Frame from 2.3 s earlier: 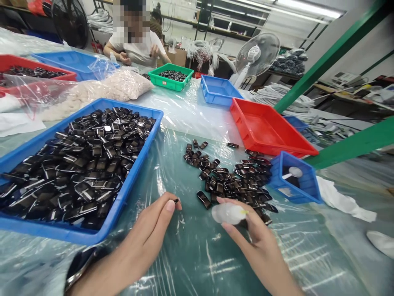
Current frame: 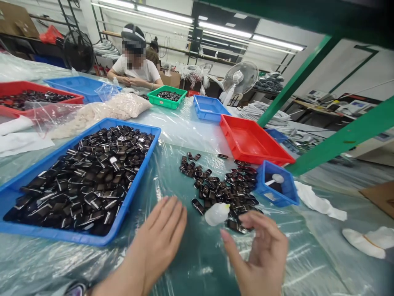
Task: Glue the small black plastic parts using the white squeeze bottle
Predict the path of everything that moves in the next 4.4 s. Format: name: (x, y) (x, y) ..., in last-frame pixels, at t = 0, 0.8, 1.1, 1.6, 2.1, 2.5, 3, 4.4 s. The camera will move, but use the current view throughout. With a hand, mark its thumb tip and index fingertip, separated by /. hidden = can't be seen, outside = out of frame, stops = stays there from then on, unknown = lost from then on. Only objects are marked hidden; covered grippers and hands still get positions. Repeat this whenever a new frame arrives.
white squeeze bottle: (217, 215) (229, 219) (230, 223) (234, 236) (235, 245) (232, 246) (230, 244) (233, 241)
small black plastic part: (198, 206) (183, 210) (175, 213) (182, 215) (181, 224) (186, 234) (185, 236) (188, 229)
left hand: (171, 222)/(189, 207) (186, 195)/(191, 208) (189, 207)/(187, 226) (184, 217)/(193, 213) (185, 230)/(192, 222) (191, 239)/(197, 231) (191, 240)/(198, 233) (182, 233)/(197, 217)
right hand: (221, 227)/(240, 215) (224, 218)/(221, 206) (226, 223)/(220, 207) (227, 239)/(223, 221) (226, 249)/(221, 229) (225, 258)/(218, 230) (223, 255)/(218, 229) (224, 255)/(220, 228)

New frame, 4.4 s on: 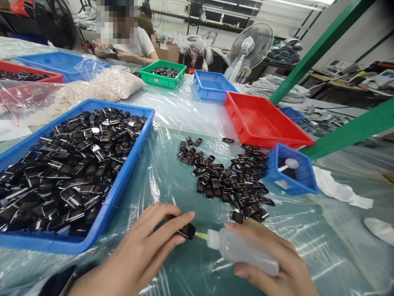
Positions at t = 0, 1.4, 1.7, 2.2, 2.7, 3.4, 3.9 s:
white squeeze bottle: (244, 251) (241, 236) (223, 209) (217, 206) (217, 206) (217, 206) (221, 206)
small black plastic part: (185, 229) (175, 213) (169, 205) (171, 212) (177, 227) (183, 242) hidden
left hand: (178, 234)/(196, 215) (172, 217)/(183, 204) (168, 205)/(177, 195) (169, 215)/(181, 205) (172, 230)/(186, 217) (164, 239)/(187, 227) (184, 190)/(192, 177)
right hand: (229, 261)/(225, 228) (234, 237)/(228, 212) (224, 213)/(226, 197) (190, 228)/(176, 228) (198, 226)/(194, 230) (192, 240)/(190, 238) (219, 210)/(222, 194)

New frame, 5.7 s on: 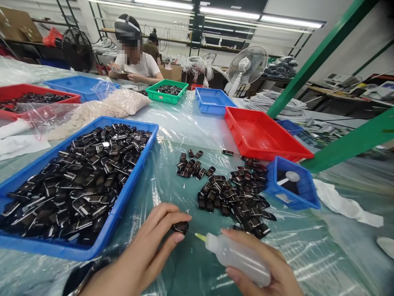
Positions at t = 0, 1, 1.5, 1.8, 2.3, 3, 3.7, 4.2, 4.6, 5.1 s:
white squeeze bottle: (239, 258) (237, 263) (236, 262) (237, 263) (239, 260) (238, 259) (220, 216) stops
small black plastic part: (180, 227) (185, 250) (184, 248) (185, 244) (187, 244) (188, 249) (170, 218) (170, 228) (170, 228) (171, 231)
left hand: (179, 230)/(192, 220) (186, 255)/(197, 242) (188, 254)/(197, 242) (184, 250)/(197, 232) (183, 249)/(198, 232) (184, 252)/(197, 238) (171, 220)/(179, 214) (172, 231)/(182, 219) (170, 232)/(180, 221) (172, 235)/(182, 225)
right hand: (226, 260)/(223, 235) (231, 277)/(222, 241) (224, 274)/(218, 239) (226, 278)/(220, 240) (227, 271)/(220, 236) (231, 274)/(219, 243) (235, 233)/(241, 219) (189, 218)/(179, 218) (191, 229)/(179, 229) (191, 238)/(188, 243)

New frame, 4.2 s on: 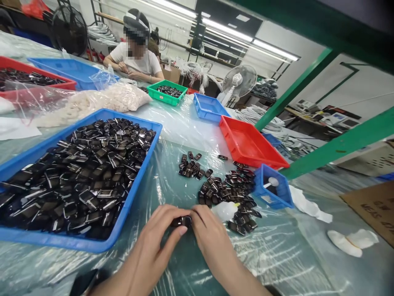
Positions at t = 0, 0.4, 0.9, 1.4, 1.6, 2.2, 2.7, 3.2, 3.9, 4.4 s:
white squeeze bottle: (224, 211) (224, 211) (224, 211) (224, 211) (224, 211) (227, 214) (235, 218) (242, 222) (228, 221) (232, 227)
small black plastic part: (182, 221) (182, 221) (183, 224) (192, 240) (194, 241) hidden hidden hidden hidden hidden
bunch of small black plastic parts: (191, 167) (191, 167) (191, 167) (191, 167) (191, 167) (191, 167) (202, 163) (195, 185) (192, 190) (192, 190)
small black plastic part: hidden hidden hidden hidden hidden hidden hidden hidden (180, 209) (193, 216)
left hand: (183, 224)/(193, 213) (181, 225)/(192, 215) (183, 227)/(193, 219) (190, 244)/(204, 234) (193, 245)/(211, 237) (176, 185)/(179, 174) (205, 167)/(205, 160) (194, 192)/(194, 186) (186, 210)/(174, 207) (190, 208)/(190, 210)
right hand: (195, 213)/(184, 213) (197, 223)/(185, 223) (198, 231)/(196, 235) (205, 237)/(205, 242) (202, 234)/(202, 235) (222, 218)/(226, 204) (229, 222)/(229, 208) (236, 226)/(235, 211) (224, 223)/(220, 207) (231, 226)/(223, 211)

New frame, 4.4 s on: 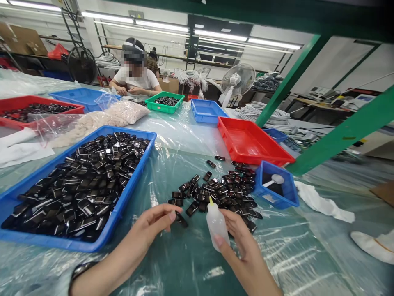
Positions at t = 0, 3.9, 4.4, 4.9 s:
white squeeze bottle: (217, 228) hidden hidden (220, 245)
small black plastic part: (180, 219) (177, 242) (178, 244) (175, 245)
left hand: (176, 210)/(180, 213) (177, 247)/(186, 234) (178, 249)/(187, 238) (182, 250)/(186, 240)

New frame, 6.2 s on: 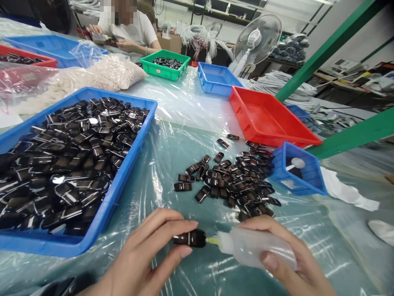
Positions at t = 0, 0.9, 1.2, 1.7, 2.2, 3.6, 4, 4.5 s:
white squeeze bottle: (257, 248) (224, 212) (224, 212) (224, 212) (224, 212) (233, 226) (233, 228) (235, 235)
small black plastic part: (190, 238) (173, 202) (175, 208) (187, 234) (195, 252) hidden hidden hidden
small black plastic part: (183, 187) (183, 187) (183, 187) (183, 187) (183, 187) (179, 200) (184, 207) (169, 218)
left hand: (185, 242)/(198, 227) (170, 204)/(178, 195) (173, 213)/(182, 202) (181, 236)/(196, 224) (184, 257)/(205, 240) (180, 186)/(174, 204) (191, 188)/(184, 204) (193, 209)/(173, 231)
right hand: (258, 244)/(241, 232) (225, 238)/(225, 229) (185, 235)/(173, 235) (213, 234)/(210, 242) (209, 254)/(205, 243) (222, 226)/(224, 208) (224, 230)/(225, 211) (226, 235)/(223, 213)

